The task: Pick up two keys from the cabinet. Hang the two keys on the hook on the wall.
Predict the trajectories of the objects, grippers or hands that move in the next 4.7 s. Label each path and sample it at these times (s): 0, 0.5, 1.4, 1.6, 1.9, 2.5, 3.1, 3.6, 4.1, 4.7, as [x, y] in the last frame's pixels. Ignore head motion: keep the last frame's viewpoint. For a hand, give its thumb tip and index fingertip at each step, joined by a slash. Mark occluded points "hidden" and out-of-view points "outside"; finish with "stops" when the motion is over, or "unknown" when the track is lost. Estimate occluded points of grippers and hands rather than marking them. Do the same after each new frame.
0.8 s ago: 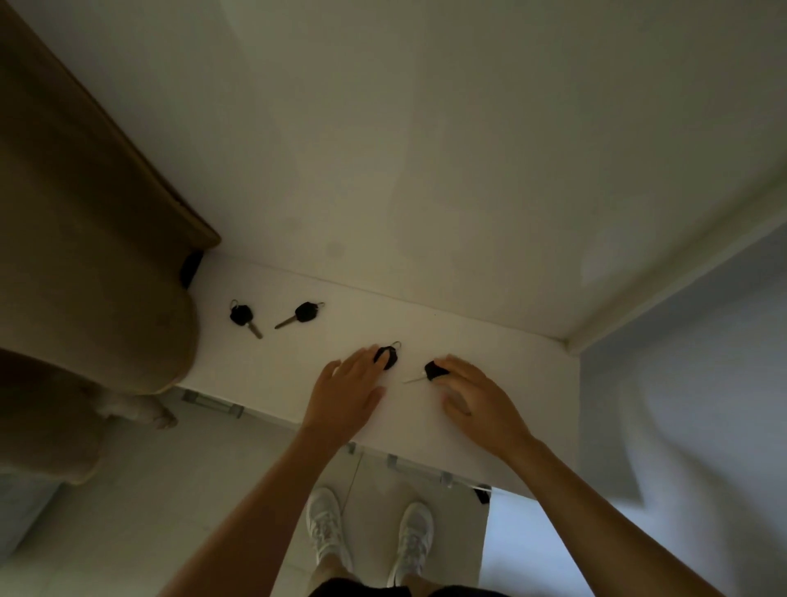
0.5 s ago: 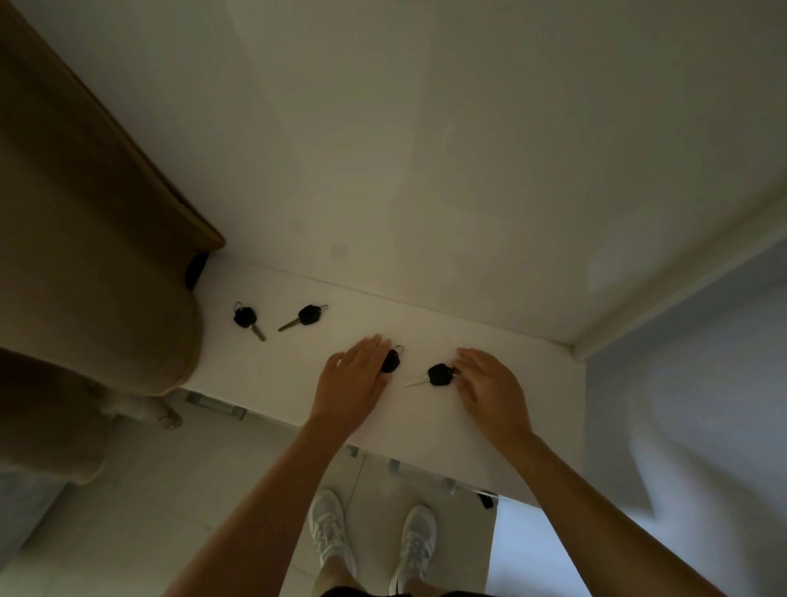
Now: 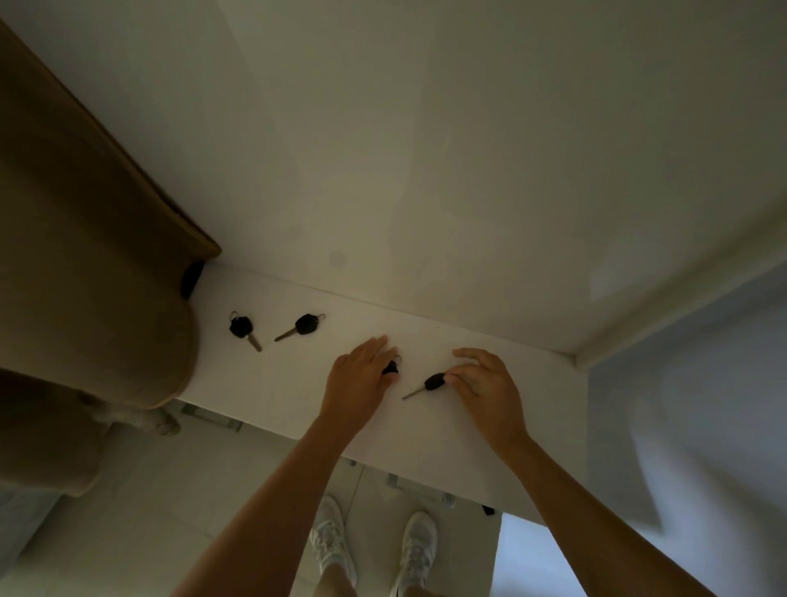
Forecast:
black-headed key: [391, 368] [394, 375] [351, 336] [325, 302] [265, 210] outside outside outside stops
black-headed key with small silver key: [430, 384] [432, 377] [396, 355] [360, 317] [287, 234] outside outside outside outside outside
left hand: [392, 370]/[392, 342] [395, 353]/[390, 349] [345, 328]/[356, 326] [314, 276]/[318, 277] [254, 175]/[235, 158] outside outside outside outside outside
right hand: [450, 377]/[447, 376] [445, 364]/[441, 362] [400, 341]/[395, 341] [363, 300]/[358, 300] [282, 198]/[287, 199] outside outside outside outside outside

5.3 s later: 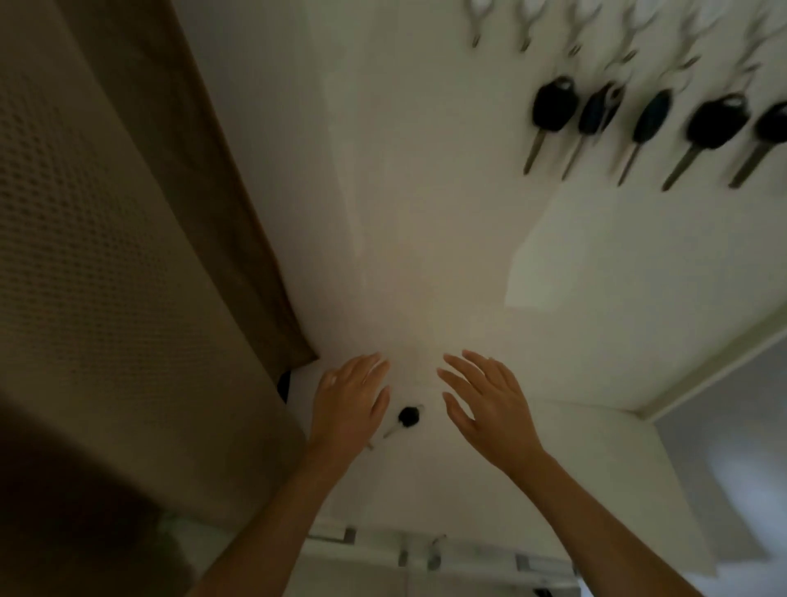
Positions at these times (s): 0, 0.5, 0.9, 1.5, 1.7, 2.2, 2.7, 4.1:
black-headed key: [352, 430] [352, 430] [352, 430] [354, 434] [357, 426] [390, 378] [415, 259] [464, 100]
black-headed key: [406, 418] [406, 418] [406, 418] [411, 421] [410, 418] [431, 380] [466, 262] [510, 94]
left hand: [385, 385]/[383, 367] [357, 413]/[353, 402] [339, 434]/[336, 420] [334, 433]/[340, 430] [344, 414]/[347, 423] [384, 352]/[388, 355] [417, 224]/[417, 216] [474, 29]/[471, 20]
right hand: [446, 392]/[443, 371] [429, 417]/[425, 404] [434, 425]/[426, 414] [434, 425]/[434, 423] [430, 419]/[431, 417] [446, 369]/[444, 367] [483, 227]/[478, 226] [536, 38]/[538, 40]

